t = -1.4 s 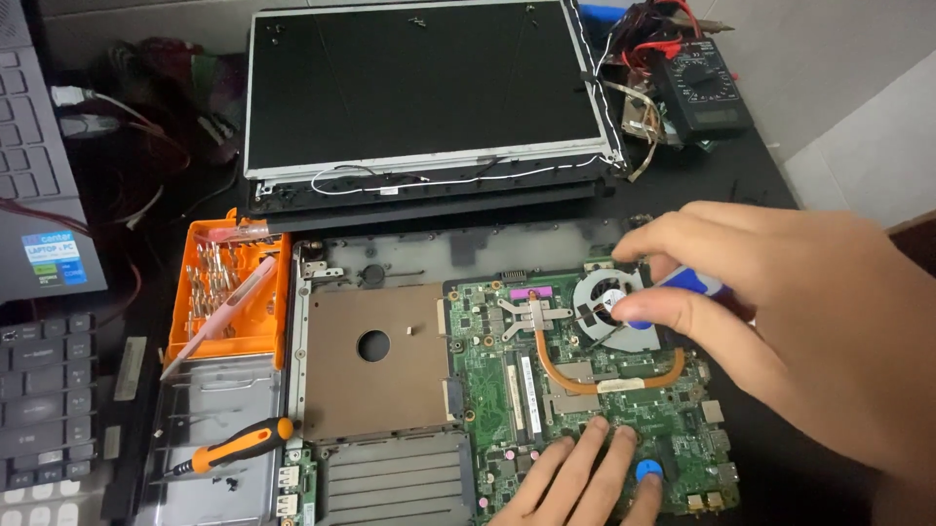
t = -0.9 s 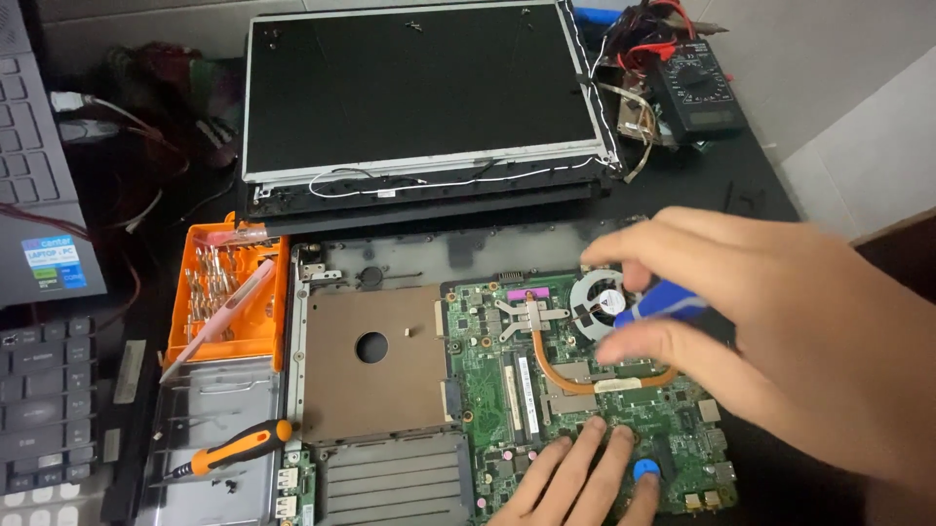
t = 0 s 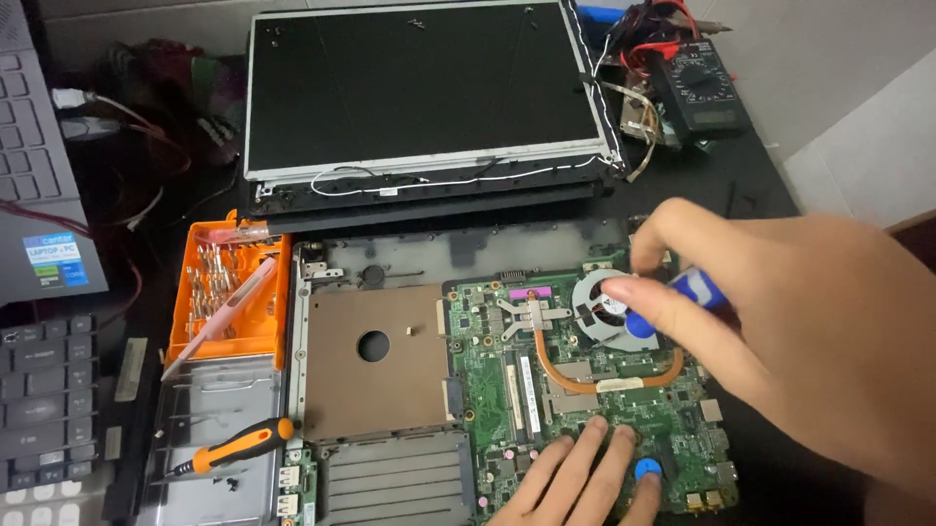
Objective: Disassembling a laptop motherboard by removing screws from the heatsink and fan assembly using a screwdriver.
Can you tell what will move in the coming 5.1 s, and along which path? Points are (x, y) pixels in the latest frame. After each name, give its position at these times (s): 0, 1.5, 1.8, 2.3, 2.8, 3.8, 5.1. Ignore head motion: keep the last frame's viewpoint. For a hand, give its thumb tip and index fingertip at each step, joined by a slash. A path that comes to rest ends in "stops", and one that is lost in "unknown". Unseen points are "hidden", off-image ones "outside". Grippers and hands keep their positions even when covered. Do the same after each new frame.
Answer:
blue and white screwdriver: (674, 298) (661, 321) (666, 288) (657, 309) (660, 309) (664, 320) (671, 294)
right hand: (624, 300)/(659, 286) (640, 339)/(627, 304) (617, 315)/(649, 270) (614, 340)/(635, 292) (627, 335)/(627, 277) (628, 337)/(621, 314) (626, 299)/(632, 275)

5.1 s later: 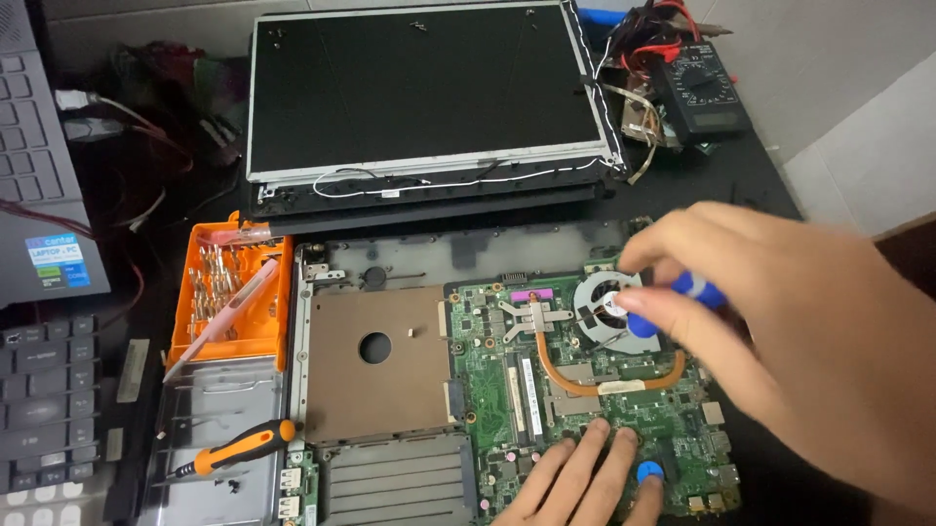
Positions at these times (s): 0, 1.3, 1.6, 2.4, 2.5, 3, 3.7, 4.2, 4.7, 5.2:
blue and white screwdriver: (674, 297) (646, 329) (661, 297) (667, 309) (670, 299) (675, 298) (661, 292) (655, 303) (655, 314) (646, 333)
right hand: (630, 301)/(635, 278) (630, 340)/(590, 301) (617, 326)/(630, 262) (617, 328)/(625, 291) (603, 324)/(644, 277) (615, 321)/(641, 257) (606, 303)/(622, 232) (621, 326)/(606, 258) (635, 323)/(586, 274) (622, 339)/(581, 310)

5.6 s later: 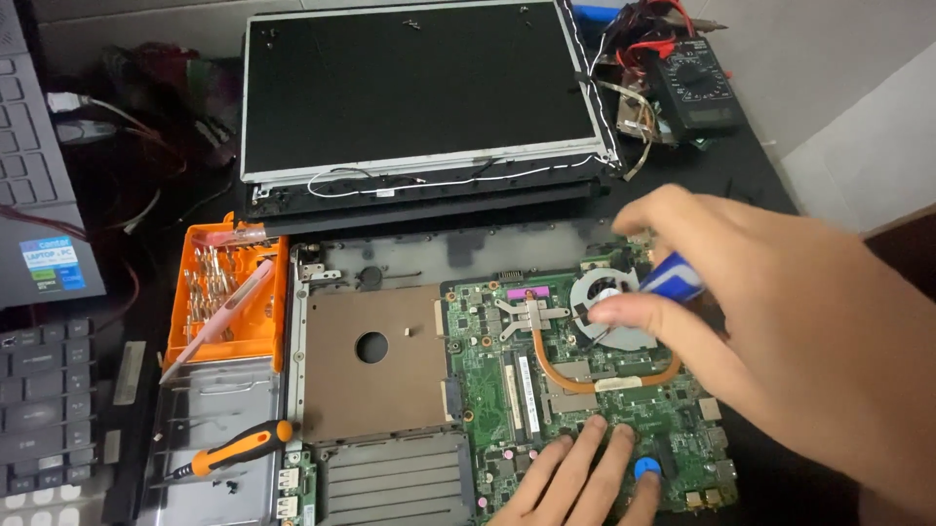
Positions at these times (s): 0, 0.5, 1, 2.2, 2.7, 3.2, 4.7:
blue and white screwdriver: (655, 289) (650, 313) (654, 329) (646, 332) (649, 336) (674, 304) hidden
right hand: (610, 310)/(625, 248) (631, 335)/(592, 285) (643, 341)/(587, 297) (630, 344)/(583, 285) (634, 346)/(580, 295) (629, 320)/(615, 252) (491, 300)/(480, 288)

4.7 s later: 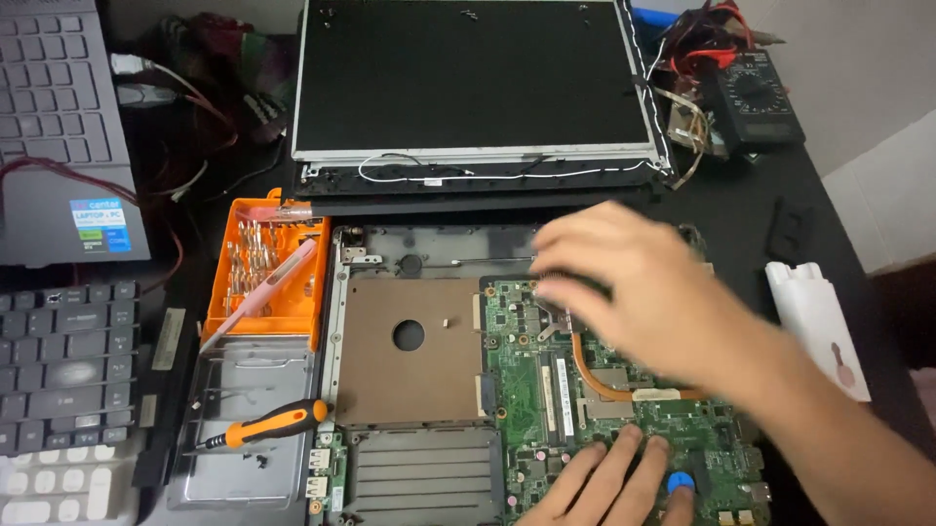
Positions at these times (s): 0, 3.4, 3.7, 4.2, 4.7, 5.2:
left hand: (689, 499)/(681, 483) (664, 515)/(668, 483) (673, 510)/(678, 488) (677, 490)/(668, 484) (683, 495)/(667, 482) (684, 495)/(664, 483)
right hand: (540, 297)/(528, 284) (534, 343)/(470, 354) (529, 331)/(492, 353) (435, 328)/(454, 351) (458, 301)/(438, 332) (497, 296)/(449, 334)

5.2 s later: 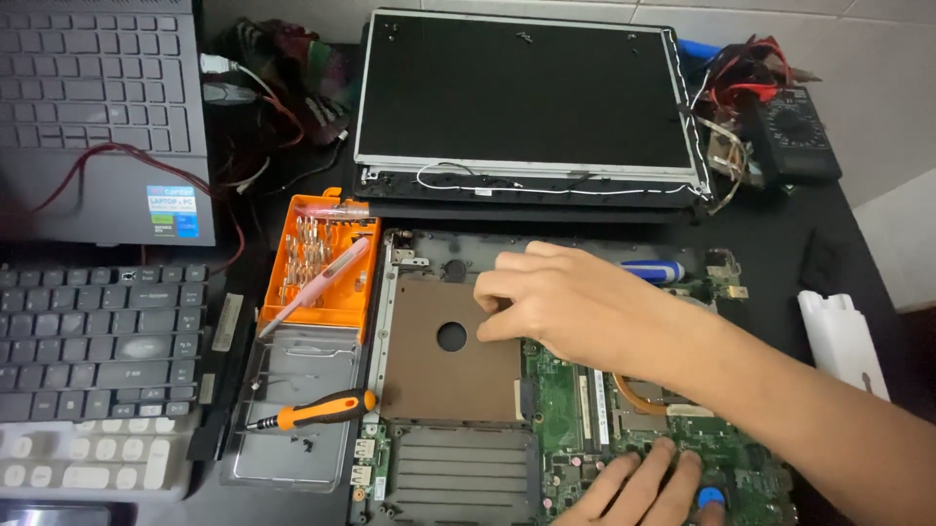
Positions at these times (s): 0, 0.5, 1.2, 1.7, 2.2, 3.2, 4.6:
small silver metal piece: hidden hidden hidden hidden (477, 335) (465, 339) (692, 341)
right hand: (545, 304)/(497, 337) (532, 301)/(484, 337) (519, 297)/(475, 332) (476, 324)/(476, 337) (510, 296)/(450, 328) (489, 307)/(484, 335) (705, 351)/(686, 340)

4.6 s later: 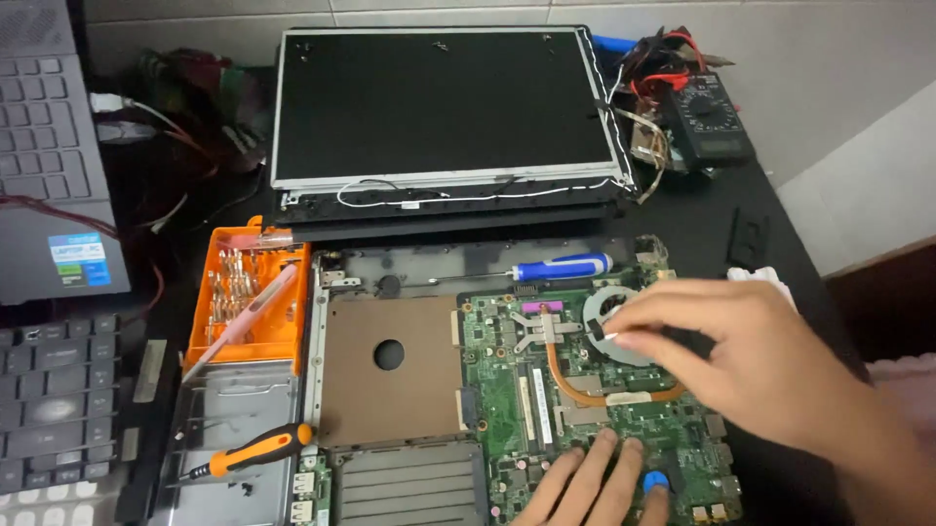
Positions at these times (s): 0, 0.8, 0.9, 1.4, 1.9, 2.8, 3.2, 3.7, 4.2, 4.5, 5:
small silver metal piece: (610, 336) (592, 396) (591, 397) (597, 380) (608, 354) (604, 359) (618, 352) (592, 406) (547, 441) (550, 434) (546, 402)
left hand: (670, 500)/(659, 483) (667, 496)/(661, 477) (668, 496)/(660, 478) (668, 499)/(661, 480) (669, 498)/(662, 481) (671, 500)/(662, 482) (671, 506)/(666, 486) (577, 443)/(578, 408) (554, 441)/(559, 443) (548, 439)/(554, 442) (432, 341)/(429, 336)
right hand: (622, 344)/(606, 335) (599, 414)/(609, 400) (597, 413)/(609, 398) (608, 383)/(593, 378) (619, 358)/(600, 346) (611, 369)/(596, 352) (631, 348)/(606, 349) (597, 404)/(587, 403) (557, 428)/(549, 440) (561, 421)/(553, 431) (552, 409)/(543, 398)

